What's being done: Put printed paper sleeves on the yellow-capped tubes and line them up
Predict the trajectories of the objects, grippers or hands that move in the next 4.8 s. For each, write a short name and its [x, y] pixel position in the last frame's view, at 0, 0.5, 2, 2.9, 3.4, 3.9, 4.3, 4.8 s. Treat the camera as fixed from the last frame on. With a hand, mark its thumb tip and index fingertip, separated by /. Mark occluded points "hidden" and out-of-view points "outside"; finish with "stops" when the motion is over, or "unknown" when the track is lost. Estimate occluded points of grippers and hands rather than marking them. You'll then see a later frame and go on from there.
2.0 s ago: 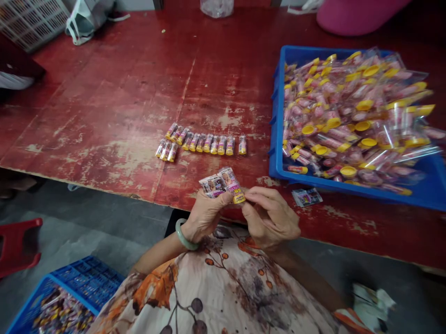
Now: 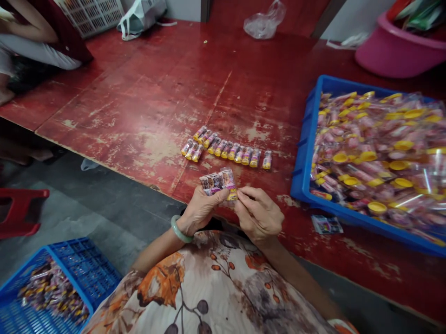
yellow-capped pink tube: [230, 186] [232, 187] [206, 155] stops
yellow-capped pink tube: hidden hidden hidden [245, 207] [248, 203] [252, 198] [256, 194] [245, 195]
bunch of printed paper sleeves: [211, 183] [214, 185] [203, 171] [235, 181] [220, 181] [207, 167] [219, 170] [219, 172]
left hand: [230, 190]/[227, 186] [233, 192]/[230, 188] [213, 171]/[213, 172] [249, 181]/[245, 182] [232, 185]/[230, 176] [224, 168]/[218, 164] [232, 169]/[226, 167] [236, 173]/[229, 172]
right hand: [238, 201]/[234, 196] [239, 201]/[233, 198] [297, 162]/[292, 163] [246, 191]/[241, 192] unknown

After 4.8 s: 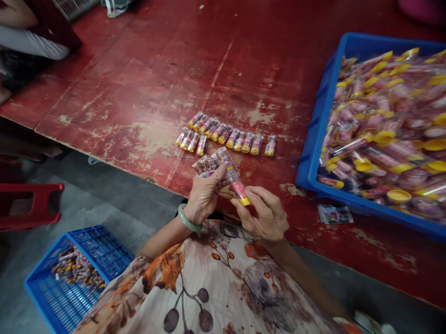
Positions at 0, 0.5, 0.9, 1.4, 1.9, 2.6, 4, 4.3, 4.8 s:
yellow-capped pink tube: [238, 187] [240, 177] [249, 180] [247, 180] [248, 179] [247, 178] [211, 149] [200, 140] [205, 146]
bunch of printed paper sleeves: [210, 164] [216, 170] [225, 175] [225, 176] [226, 177] [225, 179] hidden [205, 149] hidden
left hand: [227, 165]/[222, 163] [238, 175]/[233, 170] [247, 183]/[241, 172] [247, 181]/[243, 177] [248, 181]/[245, 178] [248, 182]/[245, 182] [216, 154]/[211, 160] [204, 149]/[204, 149] [181, 117]/[185, 125]
right hand: [235, 201]/[246, 192] [244, 192]/[248, 179] [260, 192]/[252, 190] [259, 192]/[250, 192] [258, 194]/[251, 190] [256, 195]/[251, 191] [237, 183]/[235, 184] [238, 181]/[233, 186] [268, 149]/[280, 139]

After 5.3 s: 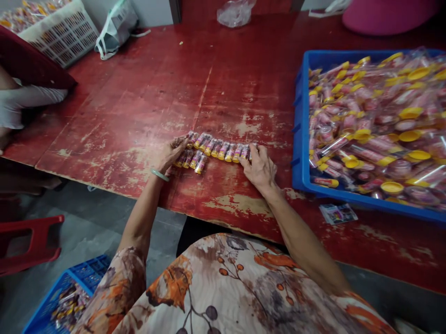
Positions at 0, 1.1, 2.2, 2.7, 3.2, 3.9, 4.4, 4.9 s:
yellow-capped pink tube: hidden hidden hidden hidden [274, 204] [260, 207] [250, 210] [247, 204]
bunch of printed paper sleeves: hidden hidden [212, 179] [240, 181] [228, 180] [218, 183] stops
sleeved yellow-capped tube: [252, 152] [243, 142] stops
left hand: [191, 140]/[193, 143] [164, 149]/[170, 150] [225, 174]/[224, 180] [251, 179]/[252, 182] [245, 179]/[237, 177] [230, 176]/[227, 181] stops
right hand: [241, 158]/[250, 144] [205, 168]/[211, 161] unknown

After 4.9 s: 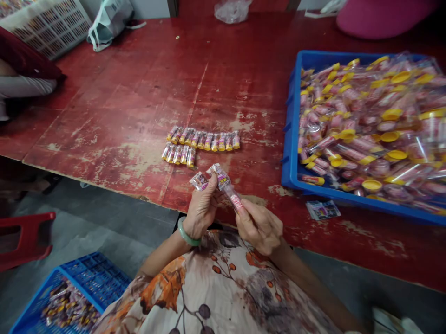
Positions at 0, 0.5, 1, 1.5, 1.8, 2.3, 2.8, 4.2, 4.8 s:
yellow-capped pink tube: [236, 200] [231, 199] [240, 196] [252, 201] [254, 207] [238, 212] [222, 217] [241, 207] [247, 209]
bunch of printed paper sleeves: [208, 179] [204, 180] [219, 177] [222, 181] [217, 179] [201, 197] [199, 197] [201, 186] [206, 187]
left hand: [218, 173]/[218, 176] [216, 173]/[216, 178] [229, 174]/[228, 181] [239, 184]/[233, 186] [229, 177]/[226, 180] [223, 203]/[223, 190] [213, 197]/[214, 197] [215, 184]/[216, 186] [221, 186]/[220, 187]
right hand: [236, 213]/[236, 211] [233, 210]/[234, 207] [237, 209]/[241, 206] [250, 212]/[263, 207] [258, 211]/[259, 204] unknown

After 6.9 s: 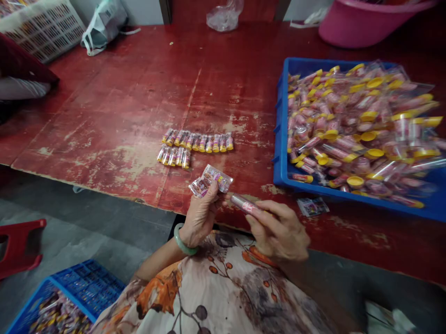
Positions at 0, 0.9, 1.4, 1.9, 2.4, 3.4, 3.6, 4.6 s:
yellow-capped pink tube: [247, 207] [261, 209] [267, 209] [264, 211] [259, 207] [262, 219] [248, 222] [254, 218]
bunch of printed paper sleeves: [209, 182] [216, 186] [218, 187] [213, 188] [213, 188] [214, 187] [217, 188] [220, 192]
left hand: [219, 182]/[219, 185] [227, 185]/[222, 184] [225, 184]/[222, 182] [224, 185]/[222, 184] [226, 185]/[223, 186] [230, 188]/[223, 184] [235, 192]/[230, 189] [234, 197]/[227, 191]
right hand: [251, 214]/[252, 211] [266, 202]/[263, 198] [273, 209]/[274, 206] [273, 208]/[273, 207] [263, 214]/[266, 207] [263, 206]/[261, 206] [243, 206]/[243, 206] [254, 200]/[254, 202]

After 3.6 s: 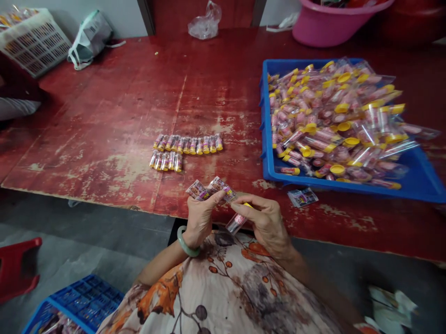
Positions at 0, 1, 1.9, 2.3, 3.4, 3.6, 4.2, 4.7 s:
yellow-capped pink tube: [239, 219] [245, 214] [249, 218] [236, 215] [255, 212] [250, 210] [243, 208] [238, 210]
left hand: [224, 191]/[220, 189] [223, 196]/[218, 191] [222, 196]/[216, 201] [223, 192]/[218, 194] [218, 185]/[215, 194] [219, 185]/[216, 195] [220, 188]/[217, 195] [225, 193]/[219, 203]
right hand: [233, 204]/[233, 204] [242, 197]/[244, 199] [242, 200]/[244, 204] [235, 198]/[235, 199] [251, 216]/[259, 210] [249, 216]/[255, 210] [239, 216]/[239, 217] [234, 218]/[237, 216]

